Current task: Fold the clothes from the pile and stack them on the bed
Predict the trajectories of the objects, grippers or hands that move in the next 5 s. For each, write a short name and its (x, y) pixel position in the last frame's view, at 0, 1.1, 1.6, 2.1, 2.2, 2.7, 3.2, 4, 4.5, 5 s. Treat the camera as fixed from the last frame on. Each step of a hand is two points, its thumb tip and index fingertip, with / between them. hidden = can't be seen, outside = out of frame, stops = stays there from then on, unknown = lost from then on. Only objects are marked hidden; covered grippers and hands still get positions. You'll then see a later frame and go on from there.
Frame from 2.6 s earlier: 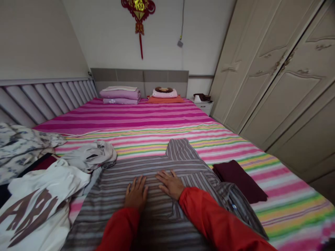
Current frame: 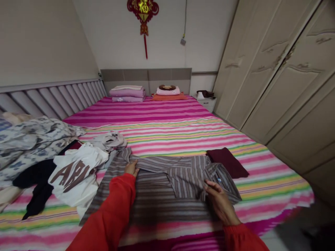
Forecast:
left hand: (134, 159)/(136, 158) (107, 169)/(110, 173) unknown
right hand: (205, 186)/(208, 182) (205, 163)/(207, 165) (201, 155)/(205, 159) (204, 161)/(205, 163) (206, 167)/(209, 168) (210, 186)/(213, 193) (206, 195)/(206, 196) (212, 196)/(215, 200) (175, 173)/(175, 165) (182, 170)/(183, 162)

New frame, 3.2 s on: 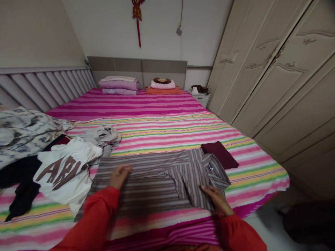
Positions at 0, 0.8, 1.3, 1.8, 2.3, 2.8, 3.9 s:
right hand: (201, 185)/(201, 186) (206, 185)/(208, 189) (172, 165)/(171, 158) (179, 162)/(179, 155) (177, 166)/(179, 159) (178, 166)/(179, 159) (175, 160)/(176, 152)

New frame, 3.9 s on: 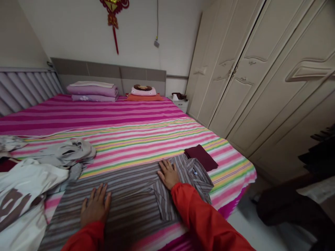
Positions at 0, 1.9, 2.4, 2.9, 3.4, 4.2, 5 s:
grey striped shirt: (139, 199) (141, 205) (136, 204) (121, 206) (123, 205) (115, 203) (115, 203)
left hand: (107, 194)/(107, 184) (177, 208)/(177, 193) (167, 180)/(166, 175) (130, 190)/(145, 190) (155, 189)/(151, 187) (170, 191)/(173, 180) (168, 176)/(167, 167)
right hand: (160, 171)/(161, 162) (201, 187)/(203, 184) (189, 187)/(186, 179) (147, 221)/(144, 191) (164, 208)/(165, 195) (156, 210)/(154, 194) outside/(162, 236)

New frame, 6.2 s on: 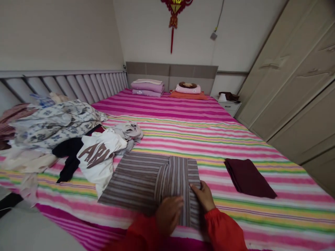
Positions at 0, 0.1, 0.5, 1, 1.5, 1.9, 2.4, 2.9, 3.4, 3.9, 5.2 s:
grey striped shirt: (156, 183) (155, 183) (177, 182) (177, 182) (151, 179) (148, 179) stops
left hand: (178, 213)/(185, 204) (173, 201)/(178, 190) (177, 189)/(178, 176) (179, 173)/(178, 168) (138, 163)/(151, 169) (143, 166)/(144, 168) (150, 171)/(152, 163) (148, 170)/(148, 161) (147, 169)/(148, 161) (169, 184)/(174, 176) (150, 158)/(151, 152)
right hand: (191, 183)/(192, 180) (189, 182)/(191, 180) (207, 174)/(207, 171) (209, 181)/(201, 167) (138, 199)/(143, 173) (149, 201)/(147, 185) (149, 188)/(148, 176) (162, 158)/(164, 152) (158, 202)/(156, 187) (166, 197)/(167, 182) (163, 162)/(164, 156)

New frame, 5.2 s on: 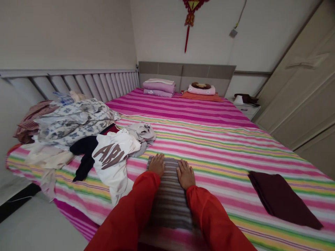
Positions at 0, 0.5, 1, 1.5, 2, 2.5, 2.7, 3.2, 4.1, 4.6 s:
grey striped shirt: (170, 188) (169, 192) (187, 186) (189, 178) (185, 182) (185, 182) (185, 182) (188, 188) outside outside
left hand: (164, 163)/(165, 155) (152, 173)/(145, 167) (165, 160)/(165, 152) (177, 182)/(175, 169) (168, 193)/(161, 177) (161, 180)/(163, 173) (164, 181)/(165, 172) (163, 179)/(160, 168) (253, 214)/(247, 199) (287, 207)/(275, 197)
right hand: (177, 168)/(178, 161) (179, 177)/(188, 165) (201, 175)/(208, 164) (166, 173)/(163, 165) (173, 158)/(174, 151) (162, 184)/(163, 172) (167, 196)/(167, 182) (200, 188)/(203, 183) (308, 237)/(286, 215) (329, 210)/(319, 200)

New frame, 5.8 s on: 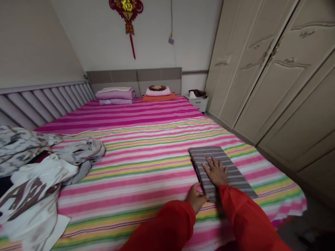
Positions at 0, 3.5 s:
grey striped shirt: (219, 171) (209, 179)
white T-shirt with brown letters: (31, 197) (118, 221)
left hand: (212, 197)/(202, 184) outside
right hand: (203, 164)/(206, 157) (164, 207)/(165, 195)

